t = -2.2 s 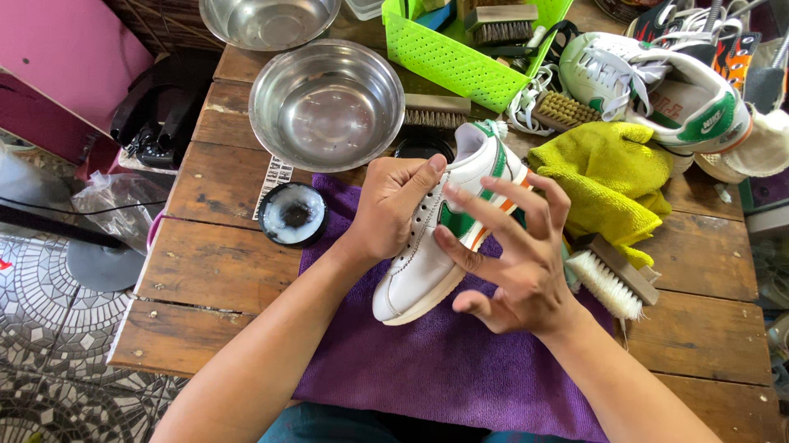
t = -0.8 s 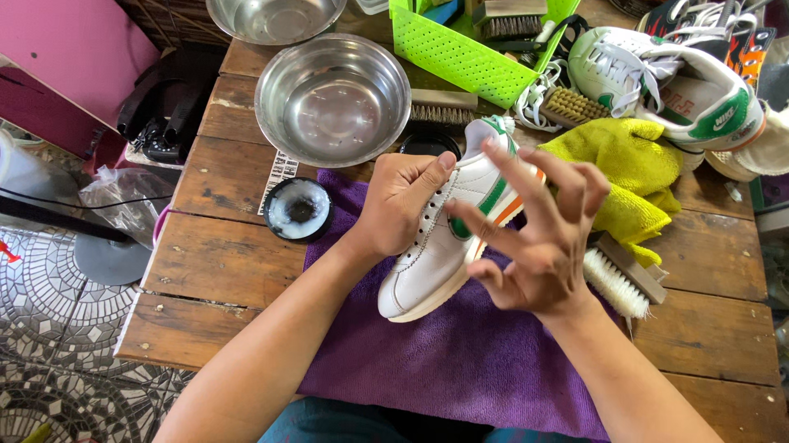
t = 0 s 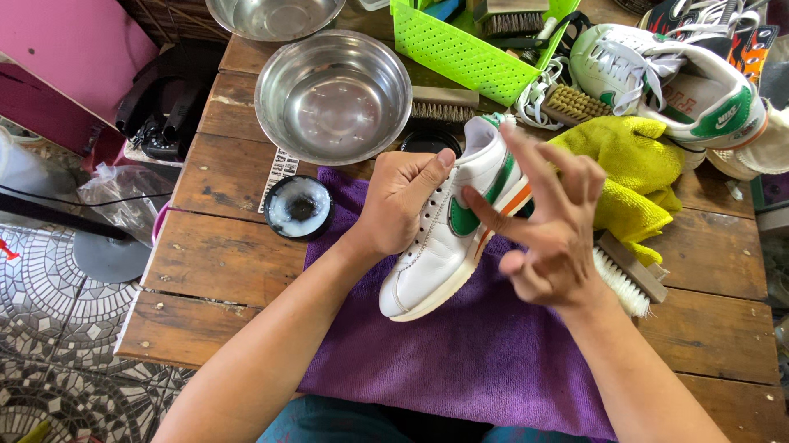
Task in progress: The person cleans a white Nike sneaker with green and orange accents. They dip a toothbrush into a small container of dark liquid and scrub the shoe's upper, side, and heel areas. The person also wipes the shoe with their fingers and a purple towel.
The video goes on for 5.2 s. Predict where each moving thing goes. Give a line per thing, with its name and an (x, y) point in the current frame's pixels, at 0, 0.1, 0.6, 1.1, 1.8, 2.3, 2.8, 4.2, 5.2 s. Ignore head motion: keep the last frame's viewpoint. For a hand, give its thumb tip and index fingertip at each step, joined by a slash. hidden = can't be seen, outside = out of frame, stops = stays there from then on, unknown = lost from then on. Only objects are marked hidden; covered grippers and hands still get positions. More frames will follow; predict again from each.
white unlaced Nike sneaker with green swoosh: (454, 226) (452, 225) (442, 209) (441, 206) (440, 207) (447, 219) (451, 222) (467, 206) (450, 217)
left hand: (451, 155)/(418, 199) (446, 153)/(407, 192) (435, 138)/(398, 184) (436, 137)/(402, 185) (429, 134)/(399, 183) (436, 140)/(407, 187) (449, 151)/(414, 196) (457, 150)/(448, 141) (451, 145)/(436, 195)
right hand: (505, 268)/(452, 199) (496, 303)/(441, 232) (502, 279)/(454, 209) (451, 351)/(409, 270) (498, 240)/(454, 217) (506, 214)/(481, 178) (507, 238)/(482, 180) (296, 249)/(290, 237) (301, 241)/(299, 235)

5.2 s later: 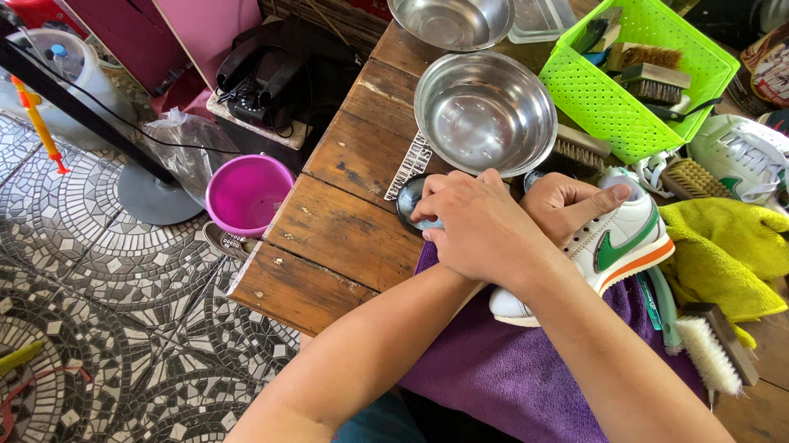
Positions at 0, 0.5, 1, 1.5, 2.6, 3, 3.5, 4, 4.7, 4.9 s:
white unlaced Nike sneaker with green swoosh: (598, 252) (599, 253) (598, 253) (602, 251) (594, 267) (597, 268) (602, 268) (631, 306) (564, 292) (565, 295)
left hand: (623, 187)/(586, 228) (620, 187)/(583, 226) (618, 188)/(583, 226) (610, 193)/(583, 217) (614, 204)/(553, 217) (611, 201)/(555, 224) (619, 206)/(565, 225) (616, 276)/(635, 264) (612, 258)/(610, 261) (611, 262)/(611, 261)
right hand: (427, 235)/(424, 229) (428, 236)/(426, 235) (433, 237)/(430, 234) (434, 234)/(438, 216) (717, 264)/(698, 249) (711, 261)/(695, 245) (728, 259)/(707, 243) (722, 344)/outside (653, 303)/outside (660, 305)/outside

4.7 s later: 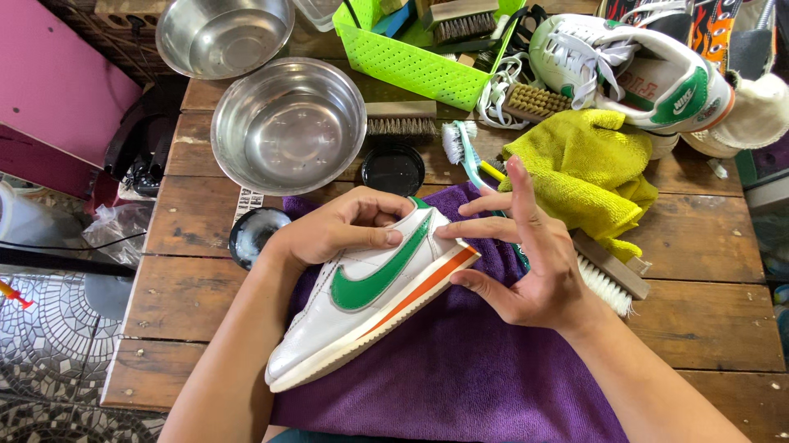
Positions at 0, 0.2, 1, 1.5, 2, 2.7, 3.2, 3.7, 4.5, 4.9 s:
white unlaced Nike sneaker with green swoosh: (372, 293) (375, 295) (373, 308) (369, 304) (372, 299) (373, 302) (366, 306) (369, 308) (371, 308) (383, 320)
left hand: (405, 241)/(422, 237) (408, 244)/(423, 238) (403, 261)/(422, 263) (408, 254)/(417, 257) (408, 242)/(421, 242) (397, 252)/(373, 254) (375, 271)/(381, 265) (381, 269)/(383, 267) (392, 269)/(388, 268) (421, 271)/(423, 275)
right hand: (450, 275)/(523, 163) (452, 277)/(530, 162) (468, 306)/(544, 169) (461, 325)/(548, 205) (453, 284)/(514, 189) (481, 275)/(494, 174) (501, 296)/(447, 229) (499, 293)/(438, 233) (515, 297)/(506, 174) (496, 289)/(521, 153)

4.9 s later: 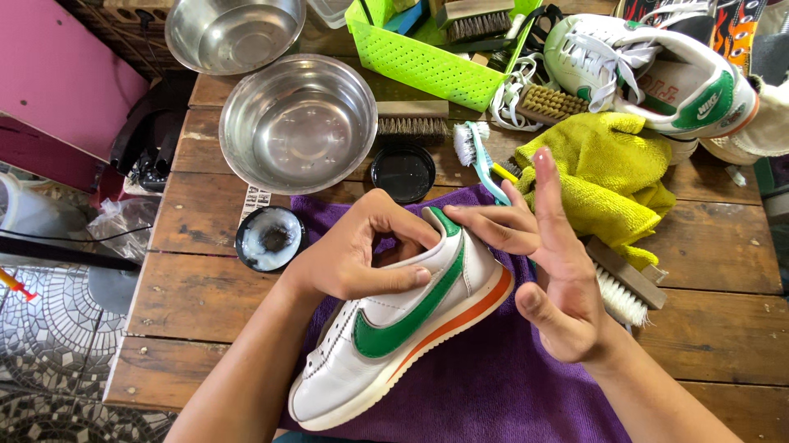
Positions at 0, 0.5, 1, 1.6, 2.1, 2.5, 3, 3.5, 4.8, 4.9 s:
white unlaced Nike sneaker with green swoosh: (397, 324) (397, 327) (405, 335) (411, 335) (418, 346) stops
left hand: (437, 275)/(438, 279) (447, 268)/(411, 270) (447, 295)/(456, 294) (445, 244)/(434, 235) (460, 254)/(421, 260) (461, 253)/(424, 259) (461, 253)/(423, 262) (457, 253)/(424, 261) (464, 256)/(425, 260) (466, 257)/(425, 259)
right hand: (518, 295)/(544, 154) (495, 287)/(559, 160) (524, 310)/(572, 168) (485, 245)/(559, 152) (477, 254)/(562, 143) (477, 256)/(486, 188) (482, 261)/(468, 228) (480, 263)/(476, 212) (480, 263)/(516, 153) (478, 261)/(532, 145)

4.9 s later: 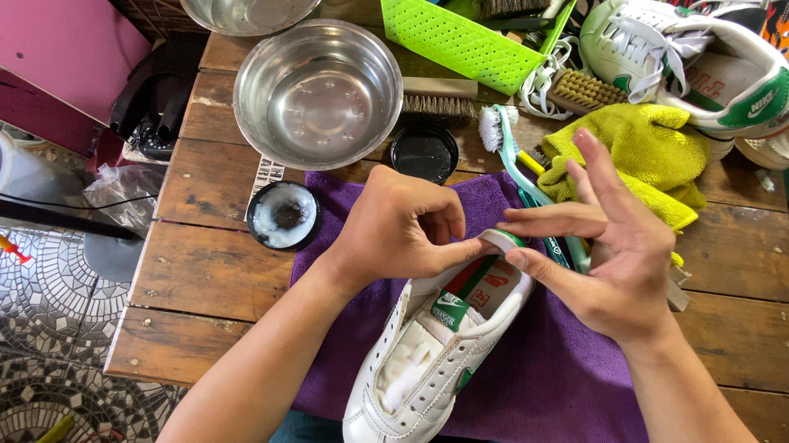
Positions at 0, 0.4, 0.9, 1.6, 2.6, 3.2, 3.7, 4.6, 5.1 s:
white unlaced Nike sneaker with green swoosh: (436, 338) (434, 341) (434, 348) (436, 351) (412, 307) (402, 294) (399, 290) (420, 262) (441, 256)
left hand: (495, 246)/(451, 246) (498, 250)/(451, 248) (493, 243)/(448, 241) (498, 246)/(452, 245) (449, 205)/(486, 161) (457, 202)/(470, 187) (450, 202)/(468, 188) (432, 166)/(384, 184) (421, 137)/(433, 205)
right hand: (507, 251)/(580, 132) (503, 252)/(605, 119) (500, 246)/(612, 119) (500, 249)/(610, 124) (539, 234)/(644, 133) (464, 317)/(541, 217) (419, 401)/(447, 308) (449, 277)/(559, 209) (490, 227)/(606, 162)

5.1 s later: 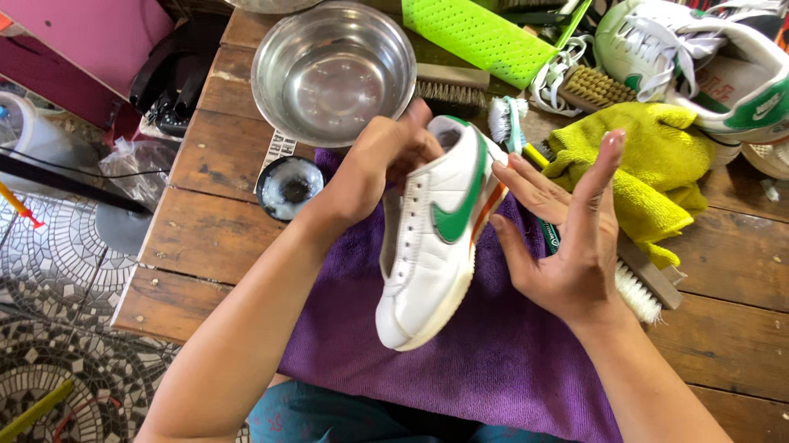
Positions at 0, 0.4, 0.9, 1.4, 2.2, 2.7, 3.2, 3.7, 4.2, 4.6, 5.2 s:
white unlaced Nike sneaker with green swoosh: (440, 231) (439, 230) (437, 225) (442, 219) (438, 220) (446, 213) (446, 211) (448, 213) (450, 214) (454, 213) (447, 208)
left hand: (428, 112)/(436, 183) (461, 161)/(411, 194) (445, 133)/(399, 169) (448, 138)/(428, 179) (443, 131)/(411, 174) (442, 125)/(416, 166) (443, 125)/(415, 166) (442, 128)/(414, 169) (445, 131)/(413, 171) (449, 130)/(416, 173) (440, 126)/(402, 166)
right hand: (491, 209)/(606, 145) (477, 225)/(585, 151) (456, 301)/(532, 178) (532, 263)/(516, 266) (455, 309)/(440, 290) (446, 332)/(484, 273) (440, 352)/(485, 259) (454, 333)/(489, 242) (454, 333)/(466, 248) (466, 280)/(516, 188) (495, 323)/(565, 198)

